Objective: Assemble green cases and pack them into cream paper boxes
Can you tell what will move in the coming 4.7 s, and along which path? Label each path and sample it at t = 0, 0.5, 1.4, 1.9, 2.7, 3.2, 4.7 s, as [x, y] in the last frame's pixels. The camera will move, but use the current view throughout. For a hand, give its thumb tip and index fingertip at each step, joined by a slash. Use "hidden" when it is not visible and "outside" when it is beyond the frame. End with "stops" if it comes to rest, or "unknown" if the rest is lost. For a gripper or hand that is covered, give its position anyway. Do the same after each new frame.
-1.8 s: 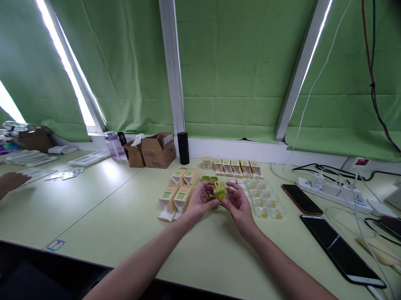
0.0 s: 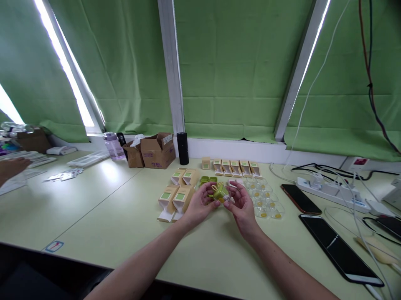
green case with clear cover: [221, 194] [221, 195] [224, 216] stops
cream paper box: [217, 167] [217, 167] [217, 167] [217, 167] [217, 167] [218, 165] [239, 173]
left hand: [222, 202]/[217, 184] [221, 203]/[218, 187] [226, 225]/[228, 209] [226, 219]/[226, 201] [222, 176]/[221, 178] [223, 180]/[221, 177] [205, 207]/[219, 200]
right hand: [223, 201]/[231, 183] [231, 197]/[234, 183] [237, 191]/[239, 183] [237, 191]/[239, 183] [238, 190]/[239, 183] [238, 189]/[238, 182] [237, 181]/[233, 177]

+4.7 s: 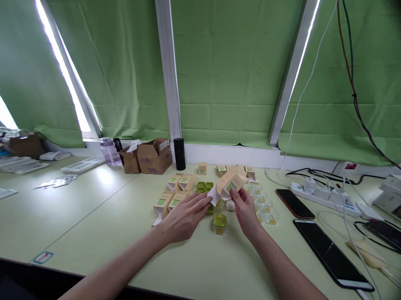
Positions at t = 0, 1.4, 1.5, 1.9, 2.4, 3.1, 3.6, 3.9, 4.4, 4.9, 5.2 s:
cream paper box: [230, 182] [203, 187] [203, 184] [209, 190] [207, 191] [211, 191] stops
left hand: [201, 214]/[214, 207] [207, 199]/[202, 183] [205, 197]/[202, 181] [207, 195]/[203, 181] [207, 195]/[203, 183] [211, 203]/[209, 186] [212, 201]/[211, 189] [211, 200]/[211, 190] [212, 201]/[213, 191] stops
right hand: [232, 188]/[229, 184] [231, 202]/[231, 189] [231, 201]/[230, 189] [228, 201]/[224, 189] [226, 203]/[218, 192] [228, 200]/[221, 189] [224, 203]/[220, 189] stops

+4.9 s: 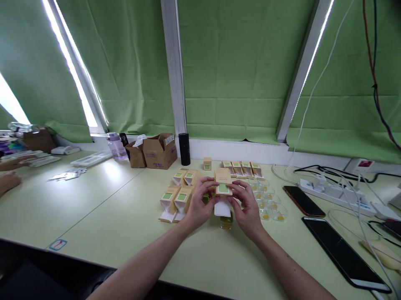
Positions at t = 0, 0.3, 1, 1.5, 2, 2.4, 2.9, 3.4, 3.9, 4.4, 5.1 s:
left hand: [218, 196]/[219, 186] [220, 198]/[221, 183] [223, 207]/[219, 180] [218, 199]/[215, 182] [219, 199]/[214, 184] [219, 199]/[215, 185] [221, 199]/[215, 186] [221, 198]/[215, 187] [220, 196]/[215, 188] [217, 195]/[217, 186] [213, 190]/[212, 179]
right hand: [231, 196]/[227, 186] [232, 196]/[229, 185] [233, 196]/[229, 184] [230, 200]/[225, 186] [228, 201]/[224, 188] [227, 203]/[225, 188] [227, 201]/[225, 187] [228, 200]/[225, 188] [229, 199]/[224, 189] [228, 198]/[225, 187] [226, 204]/[223, 185]

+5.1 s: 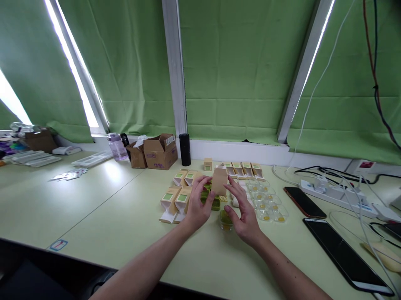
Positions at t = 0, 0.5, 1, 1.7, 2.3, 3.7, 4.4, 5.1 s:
green case with clear cover: [226, 220] [226, 220] [226, 220] [232, 214] [233, 212] [233, 205] [223, 197] [220, 206]
cream paper box: [219, 181] [219, 181] [210, 186] [220, 208] [217, 217] [217, 218] [217, 220] [217, 221]
left hand: [213, 191]/[213, 179] [214, 190]/[211, 178] [213, 192]/[205, 178] [217, 220]/[213, 196] [214, 225]/[213, 200] [206, 211]/[213, 190] stops
right hand: [226, 205]/[224, 186] [227, 208]/[221, 189] [228, 206]/[225, 205] [233, 219]/[232, 215] [235, 217]/[233, 207] [235, 209]/[234, 202] [226, 203]/[224, 190] [224, 210]/[221, 198]

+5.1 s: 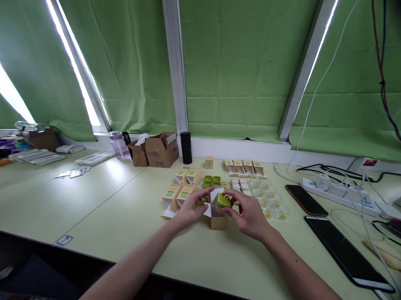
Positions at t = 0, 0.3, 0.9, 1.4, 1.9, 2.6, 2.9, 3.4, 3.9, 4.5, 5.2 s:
green case with clear cover: [221, 203] [220, 206] [218, 211] [217, 213] [218, 213] [219, 214] [219, 214] [219, 214] [219, 214] [219, 214] hidden
left hand: [208, 207]/[215, 188] [208, 207]/[215, 188] [208, 207]/[215, 188] [209, 208]/[215, 189] [209, 207]/[215, 189] [209, 203]/[214, 189] [211, 205]/[215, 190] [217, 204]/[215, 191] [218, 207]/[213, 192] stops
right hand: [225, 207]/[222, 196] [224, 212]/[223, 203] [223, 206]/[221, 210] [221, 209]/[220, 213] [221, 211]/[219, 215] unknown

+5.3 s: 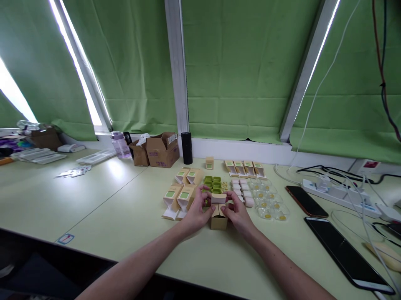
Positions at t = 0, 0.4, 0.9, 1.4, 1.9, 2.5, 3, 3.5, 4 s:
left hand: [217, 207]/[210, 191] [215, 208]/[215, 204] [213, 208]/[214, 206] [213, 211]/[213, 211] [213, 213]/[213, 215] [213, 216]/[211, 219] [213, 218]/[210, 222] [212, 219]/[210, 222] [209, 207]/[213, 208]
right hand: [220, 207]/[222, 196] [219, 207]/[222, 198] [226, 208]/[224, 208] [227, 212]/[226, 214] [226, 215]/[226, 218] [226, 217]/[229, 223] [227, 219]/[229, 224] [227, 220]/[229, 224] [231, 218]/[224, 205]

